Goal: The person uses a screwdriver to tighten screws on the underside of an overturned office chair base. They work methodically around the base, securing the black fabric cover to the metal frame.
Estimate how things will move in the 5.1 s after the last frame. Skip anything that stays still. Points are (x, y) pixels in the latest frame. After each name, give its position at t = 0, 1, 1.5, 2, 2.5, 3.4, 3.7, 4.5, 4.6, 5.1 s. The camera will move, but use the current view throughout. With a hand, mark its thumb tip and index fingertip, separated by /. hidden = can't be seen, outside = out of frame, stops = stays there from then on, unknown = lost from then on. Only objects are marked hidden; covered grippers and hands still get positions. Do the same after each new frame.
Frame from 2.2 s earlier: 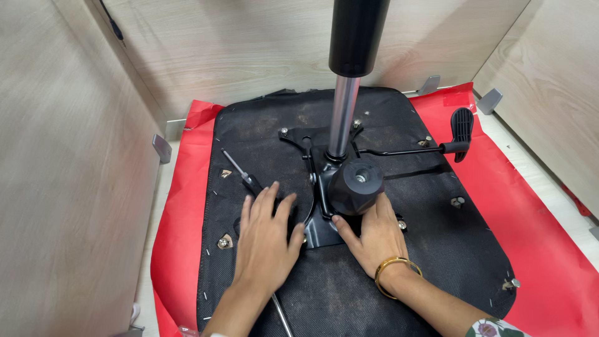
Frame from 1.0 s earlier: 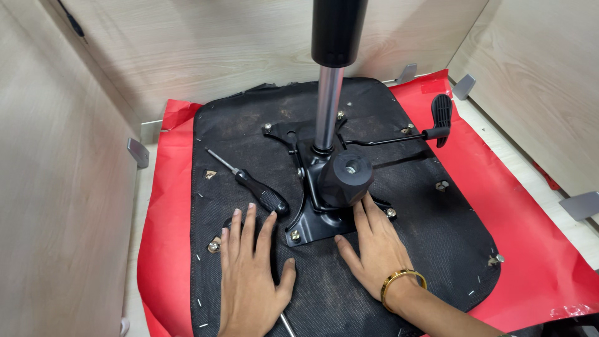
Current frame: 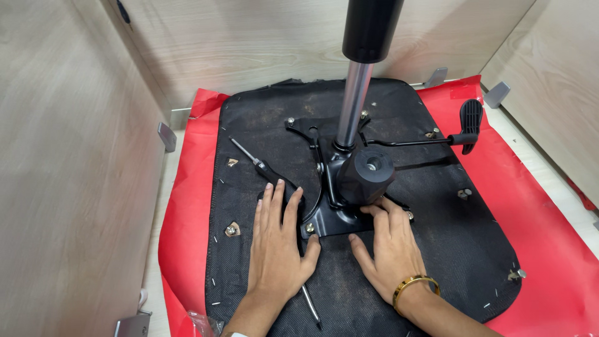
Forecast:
left hand: (312, 237)/(294, 188) (311, 237)/(295, 188) (309, 238)/(291, 184) (294, 214)/(270, 181) (283, 210)/(273, 187) (236, 246)/(226, 220) (240, 243)/(232, 223) (241, 181)/(226, 156) stops
right hand: (352, 238)/(369, 209) (333, 260)/(327, 215) (326, 275)/(315, 240) (303, 277)/(297, 232) (309, 257)/(296, 227) (308, 255)/(301, 219) (304, 250)/(299, 217) (293, 189)/(280, 159) (291, 185)/(282, 156) (291, 177)/(309, 158)

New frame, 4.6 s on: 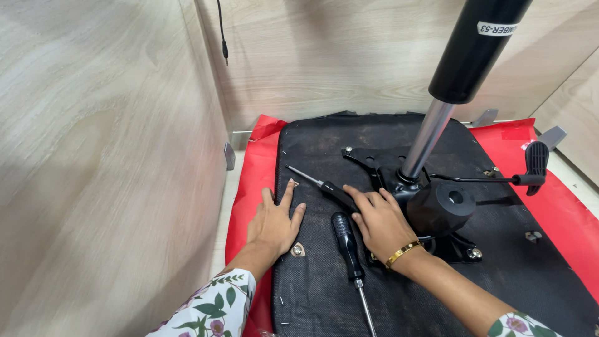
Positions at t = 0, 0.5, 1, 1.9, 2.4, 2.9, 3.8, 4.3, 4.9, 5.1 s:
black-handled screwdriver with shorter shaft: (335, 193) (355, 193) (462, 176) (508, 147) (543, 179) outside outside outside stops
silver screw: (535, 235) (535, 235) (535, 235) (535, 235) (535, 235) (535, 235) (535, 235) (535, 235) (522, 240) (533, 239)
left hand: (304, 207)/(289, 181) (305, 208)/(287, 181) (303, 207)/(286, 182) (470, 192)/(433, 178) (466, 207)/(442, 176) (443, 202)/(418, 177) (450, 210)/(435, 189) (545, 254)/(517, 229) (519, 245)/(507, 237) (517, 240)/(521, 233)
right hand: (353, 213)/(346, 186) (366, 205)/(381, 189) (478, 180)/(524, 150) (504, 122)/(528, 106) (538, 166)/(586, 134) outside (521, 300)/(533, 289) (525, 328)/(505, 280) (525, 296)/(516, 264) (519, 285)/(518, 283)

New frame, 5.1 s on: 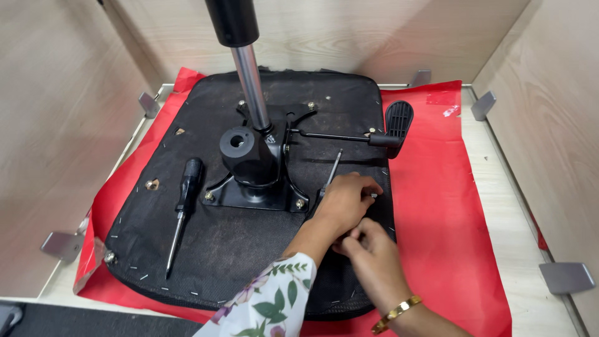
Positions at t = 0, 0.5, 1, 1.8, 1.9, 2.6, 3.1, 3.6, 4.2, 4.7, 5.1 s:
left hand: (369, 197)/(377, 191) (375, 229)/(347, 179) (376, 229)/(350, 182) (378, 228)/(353, 182) (376, 229)/(352, 182) (375, 225)/(350, 177) (375, 223)/(354, 174) stops
right hand: (346, 238)/(350, 237) (372, 199)/(371, 191) (370, 197)/(369, 191) (367, 198)/(372, 186) (369, 199)/(369, 190) (370, 204)/(376, 197) stops

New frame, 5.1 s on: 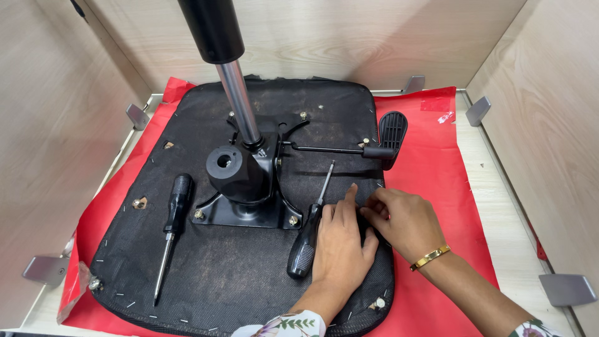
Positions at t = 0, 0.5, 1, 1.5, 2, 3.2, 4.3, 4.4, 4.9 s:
left hand: (370, 234)/(349, 187) (372, 232)/(351, 185) (369, 233)/(349, 188) (368, 232)/(348, 189) (368, 232)/(349, 188) (368, 231)/(358, 202) stops

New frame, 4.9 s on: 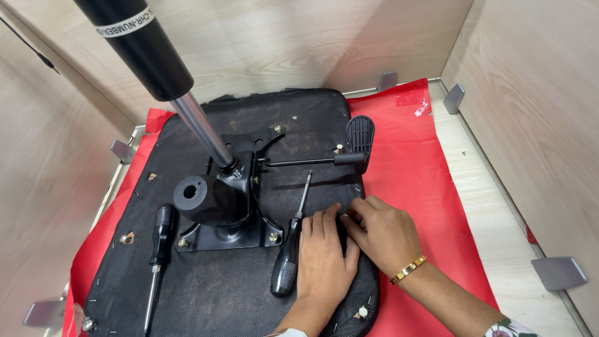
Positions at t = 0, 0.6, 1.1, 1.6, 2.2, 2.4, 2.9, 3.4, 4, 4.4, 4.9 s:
left hand: (350, 239)/(335, 208) (351, 239)/(337, 208) (352, 239)/(340, 215) (350, 239)/(340, 216) (350, 237)/(341, 217) (350, 237)/(342, 217) (346, 232)/(346, 210) (351, 219)/(344, 208) (347, 222)/(346, 206) (351, 222)/(343, 206) (353, 222)/(344, 206)
right hand: (345, 219)/(356, 217) (347, 220)/(356, 215) (347, 219)/(355, 215) (347, 218)/(356, 214) (349, 222)/(356, 215) (350, 221)/(355, 216) (358, 222)/(356, 205) (359, 228)/(358, 202) stops

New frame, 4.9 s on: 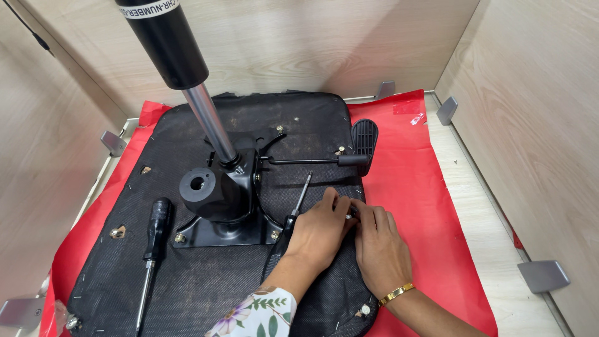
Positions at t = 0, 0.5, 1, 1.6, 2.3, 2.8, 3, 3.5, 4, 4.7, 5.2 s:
left hand: (353, 222)/(344, 206) (350, 228)/(347, 206) (356, 218)/(340, 210) (351, 221)/(348, 217) (347, 226)/(343, 215) (346, 219)/(338, 213) (345, 226)/(339, 212) (345, 230)/(338, 192) (323, 188)/(313, 142) (326, 226)/(319, 154) (324, 228)/(321, 155)
right hand: (359, 228)/(357, 203) (359, 226)/(358, 202) (359, 230)/(356, 200) (358, 228)/(357, 201) (355, 230)/(354, 204) (354, 234)/(352, 206) (351, 230)/(350, 209) (348, 220)/(355, 207) (353, 225)/(344, 211) (350, 227)/(347, 220) (342, 225)/(353, 218)

